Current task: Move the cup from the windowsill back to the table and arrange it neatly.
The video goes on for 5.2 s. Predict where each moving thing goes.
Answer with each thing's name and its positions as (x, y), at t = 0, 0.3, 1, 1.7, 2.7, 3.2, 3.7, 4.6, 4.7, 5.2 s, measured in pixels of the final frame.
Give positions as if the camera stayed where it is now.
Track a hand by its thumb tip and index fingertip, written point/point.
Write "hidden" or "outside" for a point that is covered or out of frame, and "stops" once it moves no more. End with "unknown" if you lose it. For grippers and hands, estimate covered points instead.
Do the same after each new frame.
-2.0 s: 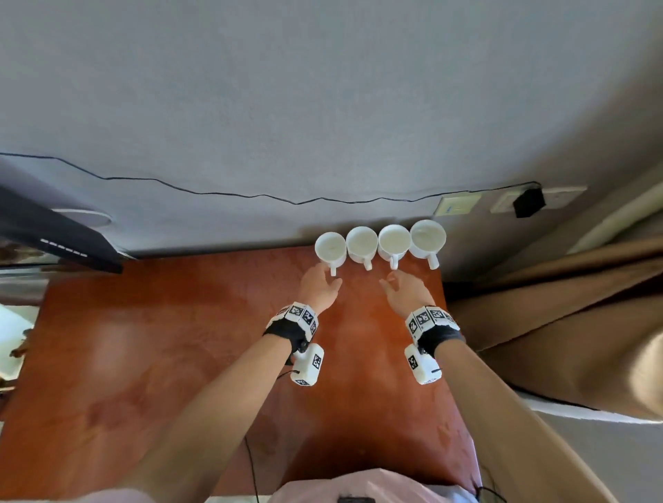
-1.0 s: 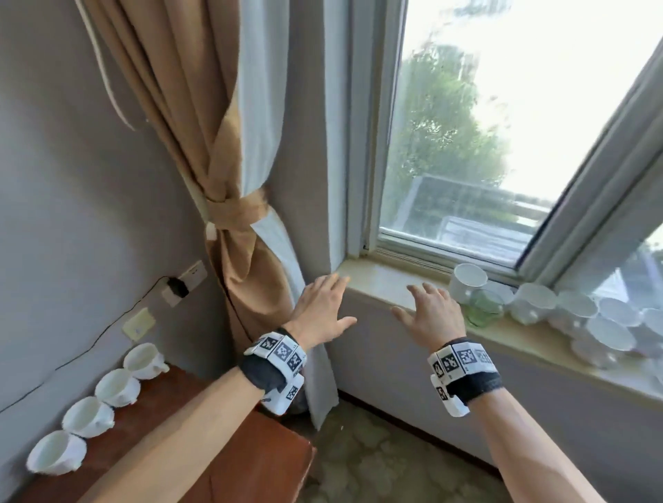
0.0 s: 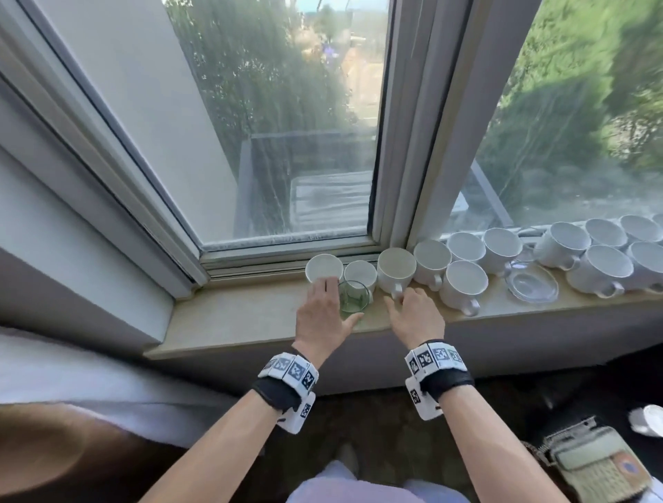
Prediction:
green glass: (353, 297) (360, 300) (356, 301) (323, 324) outside outside outside outside outside outside
white mug: (396, 270) (396, 270) (394, 269) (378, 261) outside outside outside outside stops
left hand: (363, 317)/(336, 286) (364, 317)/(355, 278) (363, 321)/(354, 289) (368, 343)/(314, 319) outside outside outside outside outside outside
right hand: (388, 297)/(401, 304) (392, 289)/(396, 297) (395, 286)/(392, 303) (390, 291)/(384, 309) outside outside outside outside outside outside

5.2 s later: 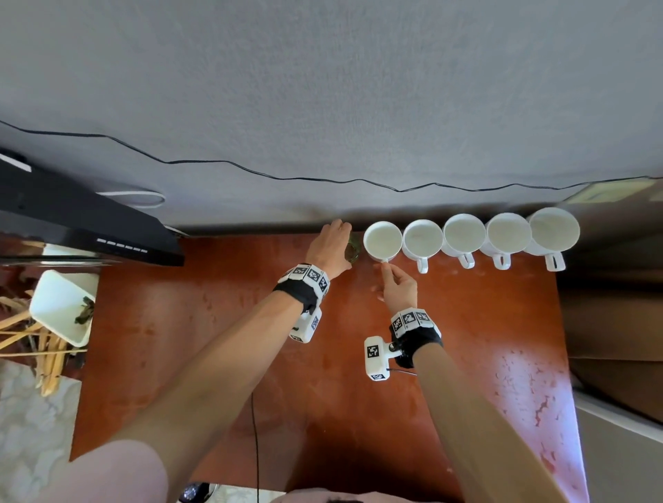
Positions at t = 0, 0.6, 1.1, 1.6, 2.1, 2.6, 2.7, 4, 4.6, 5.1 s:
left hand: (349, 267)/(345, 233) (351, 263)/(348, 226) (361, 307)/(360, 255) (523, 481)/(564, 405) outside outside outside outside outside unknown
right hand: (386, 264)/(375, 268) (383, 262)/(378, 266) (403, 326)/(414, 309) outside outside outside outside outside outside unknown

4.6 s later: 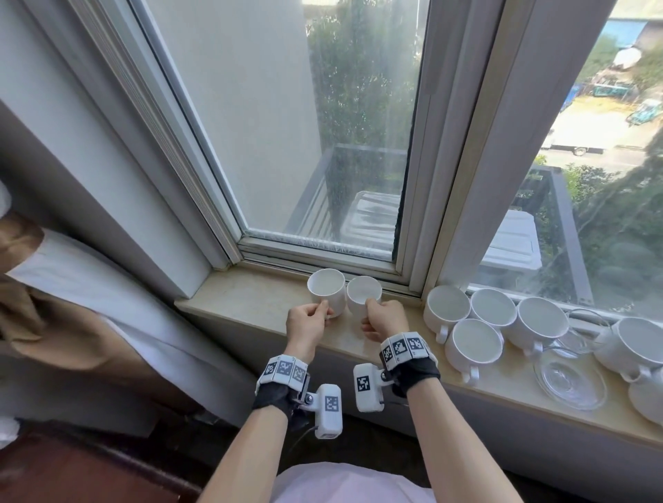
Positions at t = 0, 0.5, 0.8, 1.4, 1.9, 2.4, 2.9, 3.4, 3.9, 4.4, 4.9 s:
white mug: (326, 289) (263, 310) (124, 389) outside outside outside outside outside outside outside outside
small white cup: (364, 294) (311, 288) (212, 328) outside outside outside outside outside outside outside outside
left hand: (326, 304)/(333, 314) (259, 337)/(269, 343) (115, 431)/(135, 432) outside outside outside outside outside outside outside outside
right hand: (369, 302)/(364, 313) (314, 299)/(308, 322) (214, 348)/(213, 376) outside outside outside outside outside outside outside outside

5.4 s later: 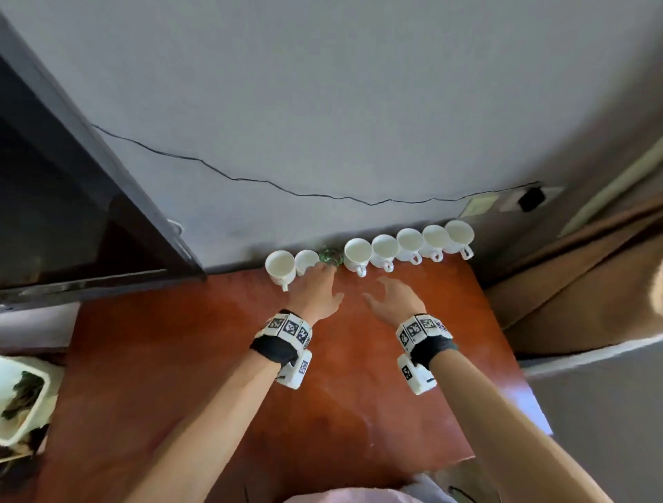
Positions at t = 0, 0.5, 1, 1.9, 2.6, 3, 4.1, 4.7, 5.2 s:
white mug: hidden hidden outside outside outside outside outside (359, 403) (235, 351)
white mug: hidden hidden outside outside outside outside outside (411, 358) (310, 286)
left hand: (347, 293)/(337, 274) (623, 397)/(626, 341) outside outside outside outside outside (347, 429)/(355, 423) (231, 378)/(246, 378)
right hand: (367, 294)/(381, 282) outside outside outside outside outside outside (435, 364)/(426, 392) (323, 298)/(320, 320)

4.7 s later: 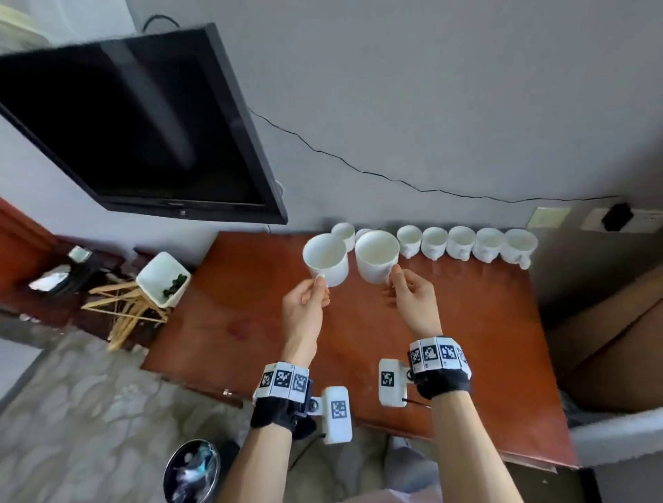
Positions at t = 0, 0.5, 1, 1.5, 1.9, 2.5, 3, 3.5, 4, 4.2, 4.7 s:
white mug: (326, 258) (277, 237) (280, 239) (292, 246) (294, 242) (299, 235) stops
white mug: (377, 255) (338, 220) (324, 242) (318, 259) (320, 247) (324, 239) stops
left hand: (317, 278)/(326, 282) (270, 253)/(279, 258) (274, 251)/(277, 255) (286, 258)/(288, 258) (289, 255)/(291, 254) (295, 247)/(297, 248) (295, 241)/(298, 245) (297, 241)/(299, 245) (298, 253)/(295, 248) (323, 253)/(323, 234) (558, 421)/(606, 364)
right hand: (395, 265)/(386, 289) (343, 226)/(337, 242) (319, 248)/(313, 256) (310, 264)/(304, 268) (313, 251)/(308, 257) (318, 240)/(312, 248) (318, 240)/(312, 246) (315, 239)/(314, 244) (319, 244)/(324, 246) (342, 249)/(352, 245) outside

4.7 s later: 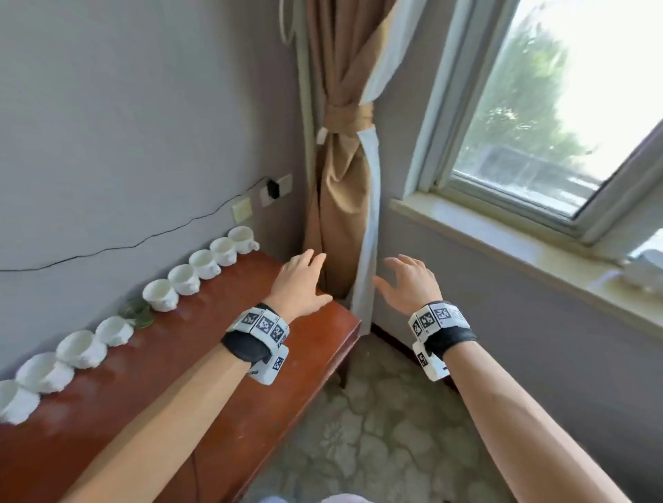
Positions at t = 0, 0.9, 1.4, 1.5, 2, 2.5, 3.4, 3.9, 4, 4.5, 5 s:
white mug: (644, 269) (644, 269) (644, 269) (644, 269) (645, 271) (645, 275) (602, 241) (480, 221) (449, 224) (264, 297) (82, 393)
white mug: hidden outside outside outside outside outside outside (550, 222) (518, 221) (339, 241) (149, 285)
left hand: (337, 294)/(328, 251) (617, 306)/(620, 282) outside outside outside outside (634, 251)/(638, 254) (507, 235)/(507, 239) (470, 240)/(473, 242) (286, 315)/(278, 316) (108, 411)/(109, 407)
right hand: (382, 278)/(394, 263) outside outside outside outside outside outside (563, 240)/(562, 245) (529, 241)/(527, 245) (346, 255)/(340, 269) (165, 296)/(175, 314)

